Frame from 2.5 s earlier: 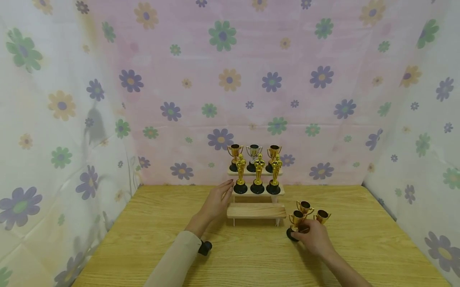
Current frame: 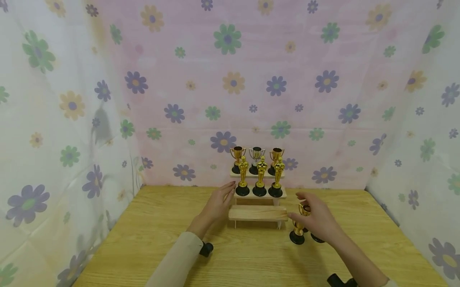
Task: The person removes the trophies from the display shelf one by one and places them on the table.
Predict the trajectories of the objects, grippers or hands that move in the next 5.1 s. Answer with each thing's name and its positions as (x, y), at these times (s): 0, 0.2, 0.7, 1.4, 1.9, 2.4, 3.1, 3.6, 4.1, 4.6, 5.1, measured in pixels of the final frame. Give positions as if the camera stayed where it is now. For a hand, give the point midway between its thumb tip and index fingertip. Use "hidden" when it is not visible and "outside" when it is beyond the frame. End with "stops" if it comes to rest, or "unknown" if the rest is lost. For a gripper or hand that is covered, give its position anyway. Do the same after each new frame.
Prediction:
right hand: (287, 202) (283, 197) (276, 186) (272, 183) (271, 184) (270, 186) (270, 186) (273, 184) (274, 187) (274, 193) (271, 199)

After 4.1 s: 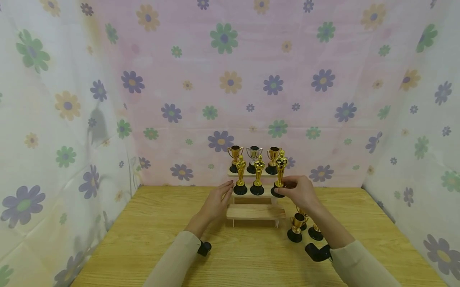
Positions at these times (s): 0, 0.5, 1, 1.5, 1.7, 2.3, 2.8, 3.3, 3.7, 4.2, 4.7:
gold statuette trophy: (280, 175) (280, 180) (278, 185) (273, 190) (272, 192) (267, 196) (263, 199) (257, 205) (252, 209) (244, 216) (239, 218)
right hand: (272, 186) (271, 191) (268, 197) (264, 202) (263, 204) (258, 207) (254, 209) (249, 215) (244, 218) (237, 225) (232, 228)

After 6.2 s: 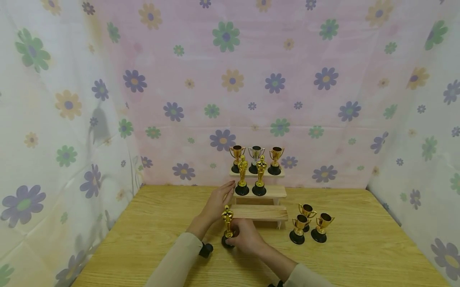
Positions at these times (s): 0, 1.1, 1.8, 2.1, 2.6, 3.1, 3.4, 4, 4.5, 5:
right hand: (222, 238) (221, 239) (224, 239) (228, 236) (239, 231) (253, 220) (258, 212) (263, 193) (261, 188) (257, 185)

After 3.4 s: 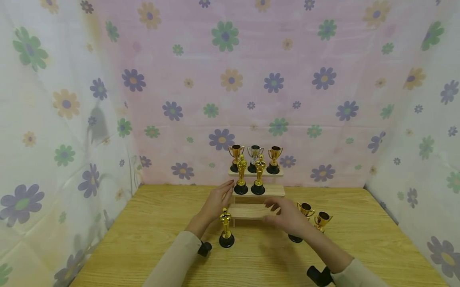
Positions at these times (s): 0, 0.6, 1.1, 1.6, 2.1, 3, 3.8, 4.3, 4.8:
gold statuette trophy: (259, 176) (259, 176) (259, 176) (259, 176) (259, 176) (259, 176) (263, 178) (262, 184) (262, 192)
right hand: (257, 211) (262, 193) (260, 187) (256, 185) (254, 183) (251, 185) (254, 189) (254, 197) (253, 206)

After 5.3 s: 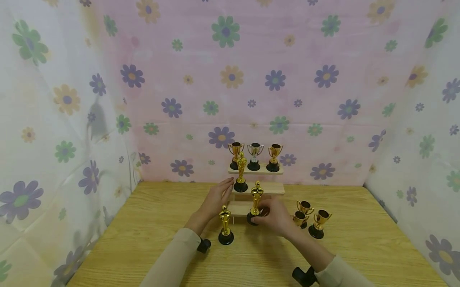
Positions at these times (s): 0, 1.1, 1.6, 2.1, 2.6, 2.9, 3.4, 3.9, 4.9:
gold statuette trophy: (256, 203) (238, 231) (230, 239) (226, 244) stops
right hand: (249, 216) (232, 243) (225, 250) (221, 255) (221, 257) (225, 251) (236, 235) (242, 224) (245, 187)

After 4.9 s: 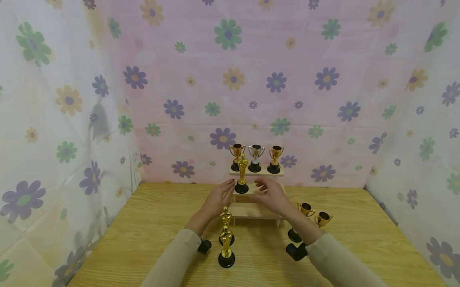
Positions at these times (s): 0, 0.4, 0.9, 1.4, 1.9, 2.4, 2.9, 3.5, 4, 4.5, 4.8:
gold statuette trophy: (242, 175) (242, 175) (242, 175) (242, 176) (244, 174) (246, 181) (247, 192) (249, 206) (246, 217) (243, 228) (241, 232)
right hand: (246, 188) (243, 184) (238, 183) (235, 184) (235, 185) (238, 192) (241, 203) (242, 217) (241, 228) (238, 240) (236, 243)

